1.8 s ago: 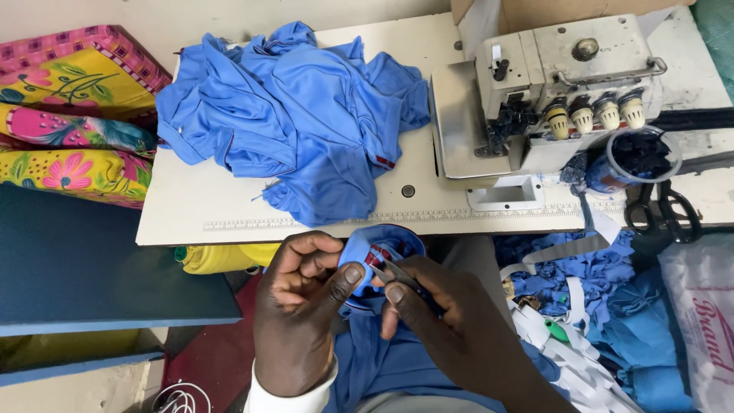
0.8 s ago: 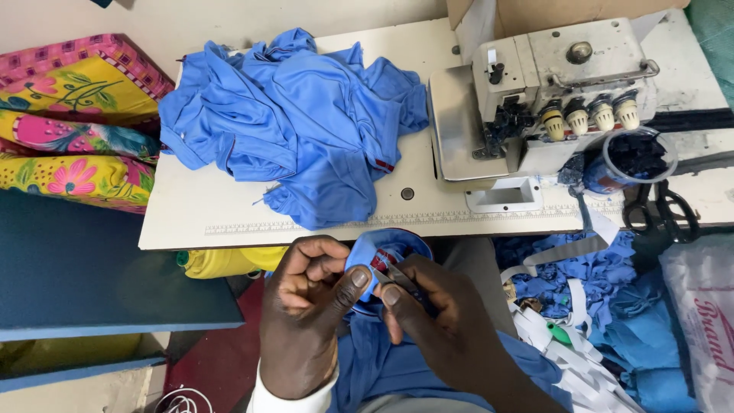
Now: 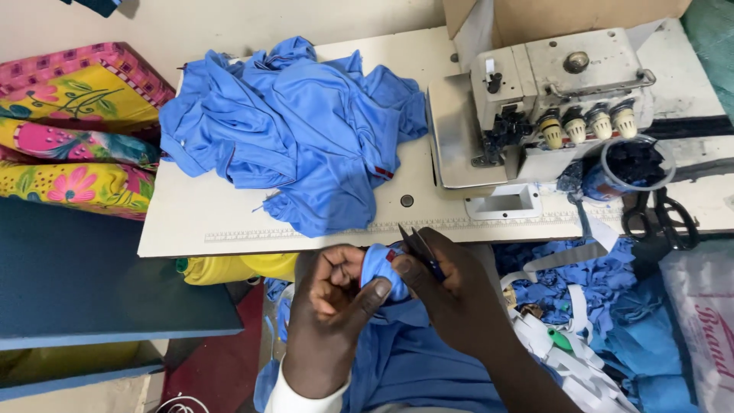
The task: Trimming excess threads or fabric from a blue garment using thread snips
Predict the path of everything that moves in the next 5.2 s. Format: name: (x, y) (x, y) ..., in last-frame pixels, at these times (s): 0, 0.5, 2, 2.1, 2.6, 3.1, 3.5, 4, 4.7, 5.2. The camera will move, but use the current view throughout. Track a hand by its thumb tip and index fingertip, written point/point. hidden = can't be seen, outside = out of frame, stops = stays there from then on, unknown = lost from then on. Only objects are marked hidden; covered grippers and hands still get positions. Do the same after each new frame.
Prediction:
blue garment with red trim: (388, 342) (381, 330) (386, 333) (378, 334) (362, 331) (364, 333) (367, 335) (387, 335) (370, 333) (372, 338)
thread snips: (422, 252) (420, 250) (430, 231) (420, 244) (400, 279) (402, 279) (401, 269) (413, 248) (405, 277) (406, 279)
left hand: (386, 282)/(364, 258) (355, 257)/(370, 250) (373, 275)/(381, 265) (364, 270)/(374, 255) (357, 272)/(349, 244) (361, 274)/(348, 253) (369, 276)/(364, 254) (375, 276)/(362, 254) (361, 270)/(372, 261) (363, 273)/(371, 260)
right hand: (399, 258)/(400, 272) (419, 261)/(405, 254) (423, 234)/(411, 254) (408, 258)/(401, 275) (387, 286)/(368, 280) (387, 287)/(369, 293) (391, 282)/(406, 306) (393, 253)/(401, 273) (390, 285)/(376, 294) (393, 291)/(369, 279)

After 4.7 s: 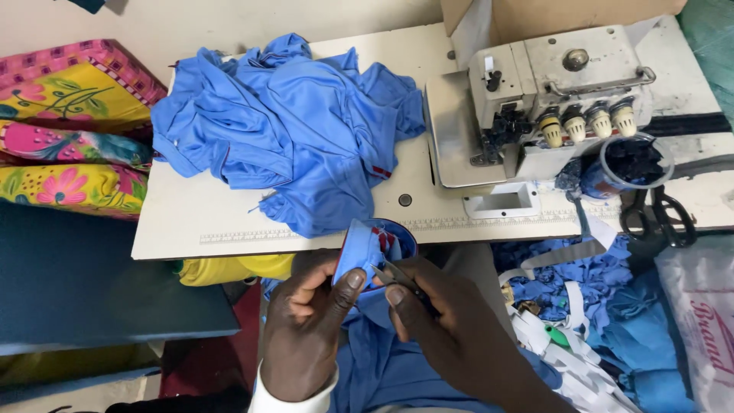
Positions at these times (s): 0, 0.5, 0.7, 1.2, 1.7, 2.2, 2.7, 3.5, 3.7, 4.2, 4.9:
blue garment with red trim: (369, 338) (371, 344) (373, 344) (373, 346) (373, 341) (395, 336) (376, 332) (378, 335) (377, 335) (396, 342) (394, 339)
thread snips: (405, 281) (406, 283) (407, 283) (407, 281) (399, 281) (433, 253) (412, 279) (414, 281) (412, 282) (432, 253) (429, 251)
left hand: (360, 274)/(370, 264) (361, 277)/(369, 264) (363, 278)/(373, 261) (372, 280)/(384, 267) (359, 272)/(371, 265) (384, 278)/(391, 268) (370, 273)/(348, 249) (371, 278)/(347, 256) (371, 278)/(352, 259) (378, 285)/(356, 262) (375, 274)/(377, 266)
right hand: (389, 290)/(375, 298) (393, 296)/(368, 283) (395, 295)/(369, 285) (395, 287)/(401, 311) (383, 286)/(384, 304) (411, 256)/(418, 278) (398, 286)/(376, 275) (397, 288)/(377, 288) (394, 287)/(385, 308) (406, 264)/(400, 244) (407, 259)/(405, 263)

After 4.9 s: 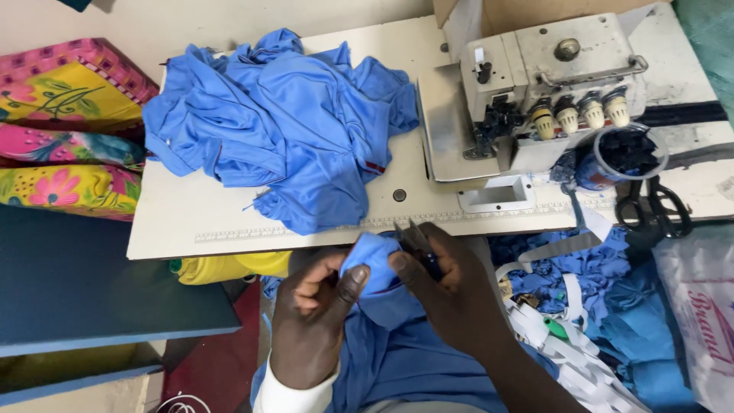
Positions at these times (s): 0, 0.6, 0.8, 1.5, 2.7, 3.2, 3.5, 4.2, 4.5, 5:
blue garment with red trim: (384, 335) (375, 329) (379, 331) (377, 328) (382, 344) (372, 342) (369, 336) (404, 314) (388, 310) (363, 298)
thread snips: (419, 247) (416, 275) (418, 277) (421, 278) (431, 300) (419, 299) (412, 291) (440, 225) (427, 226) (401, 252)
left hand: (365, 270)/(367, 262) (365, 261)/(377, 252) (371, 264)/(379, 255) (373, 262)/(385, 259) (386, 278)/(377, 248) (373, 278)/(365, 249) (373, 275)/(369, 248) (399, 251)/(388, 230) (375, 252)/(383, 256) (352, 231)/(363, 250)
right hand: (396, 255)/(395, 259) (403, 283)/(385, 281) (406, 286)/(384, 277) (400, 285)/(382, 283) (410, 308)/(391, 286) (397, 306)/(376, 284) (391, 294)/(386, 312) (416, 226)/(430, 251) (403, 229)/(414, 252) (383, 256)/(370, 261)

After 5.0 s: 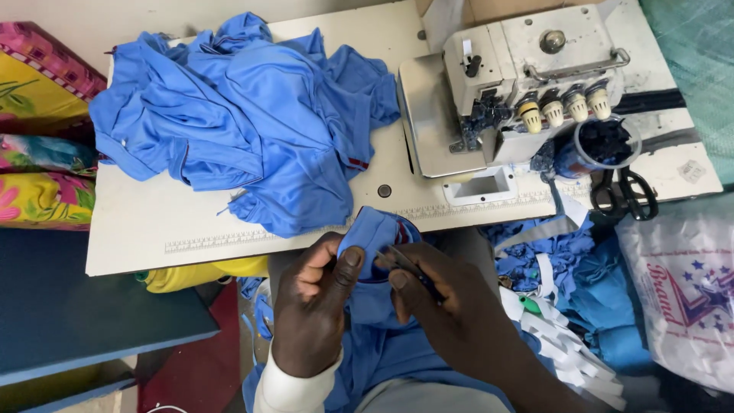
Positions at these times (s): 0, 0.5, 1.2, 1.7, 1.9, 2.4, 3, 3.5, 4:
blue garment with red trim: (373, 319) (373, 321) (393, 304) (382, 308) (381, 310) (379, 314) (394, 323) (313, 229) (360, 226)
thread snips: (411, 268) (410, 270) (428, 247) (420, 267) (420, 270) (420, 274) (424, 257) (435, 265) (451, 264)
left hand: (356, 248)/(367, 266) (360, 251)/(375, 260) (371, 248)/(383, 216) (375, 256)/(358, 234) (372, 256)/(354, 232) (374, 257)/(358, 234) (385, 263)/(372, 235) (175, 142)/(77, 69) (345, 170)/(349, 149)
right hand: (393, 276)/(376, 278) (392, 278)/(374, 271) (415, 252)/(405, 270) (403, 274)/(384, 281) (401, 278)/(391, 293) (402, 284)/(381, 283) (400, 258)/(400, 279) (412, 271)/(397, 249) (429, 263)/(420, 256)

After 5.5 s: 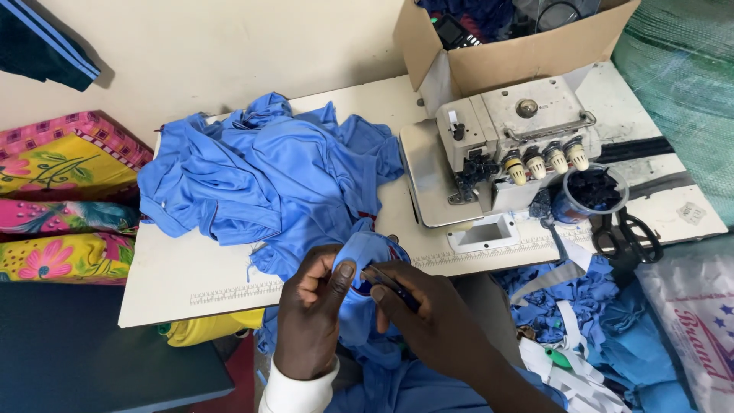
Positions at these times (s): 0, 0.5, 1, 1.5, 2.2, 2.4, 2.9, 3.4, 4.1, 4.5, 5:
blue garment with red trim: (361, 327) (361, 328) (361, 327) (363, 327) (371, 329) (372, 330) (377, 317) (395, 332) (382, 332) (368, 341) (371, 344)
thread snips: (392, 285) (392, 286) (395, 282) (395, 285) (399, 273) (403, 269) (429, 261) (422, 274) (411, 277) (407, 303) (408, 303)
left hand: (350, 262)/(360, 261) (351, 264)/(357, 263) (350, 263)/(362, 267) (351, 264)/(360, 260) (369, 276)/(380, 267) (372, 277)/(384, 270) (364, 264)/(370, 261) (391, 289)/(399, 275) (359, 289)/(367, 286) (351, 282)/(366, 281) (359, 286)/(374, 287)
right hand: (374, 290)/(359, 280) (372, 289)/(359, 284) (376, 285)/(366, 290) (376, 289)/(361, 284) (388, 277)/(388, 298) (391, 270)/(399, 300) (424, 281)/(412, 274) (399, 281)/(395, 283) (388, 283)/(398, 296) (393, 308)/(373, 299) (391, 310)/(374, 300)

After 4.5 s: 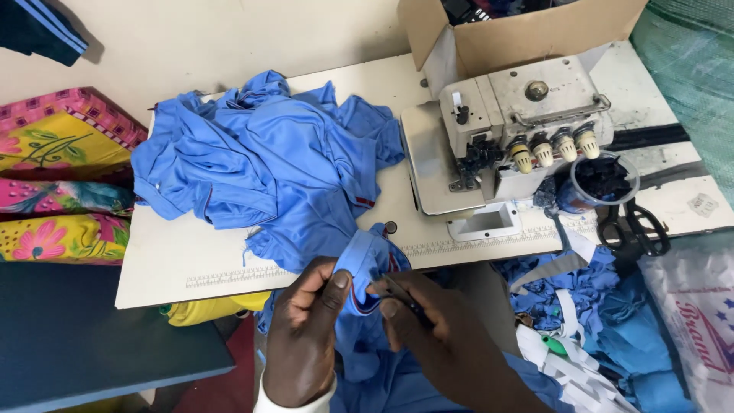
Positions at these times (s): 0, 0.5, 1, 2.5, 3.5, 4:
blue garment with red trim: (361, 335) (364, 339) (367, 343) (367, 345) (392, 349) (382, 339)
thread snips: (403, 297) (404, 298) (405, 300) (405, 301) (420, 270) (410, 256)
left hand: (345, 274)/(361, 273) (353, 279)/(369, 280) (357, 283)/(374, 286) (350, 286)/(371, 285) (373, 301)/(385, 300) (345, 317)/(358, 292)
right hand: (388, 303)/(368, 291) (386, 305)/(369, 294) (387, 302)/(383, 325) (388, 313)/(368, 298) (391, 272)/(365, 248) (384, 267)/(389, 260)

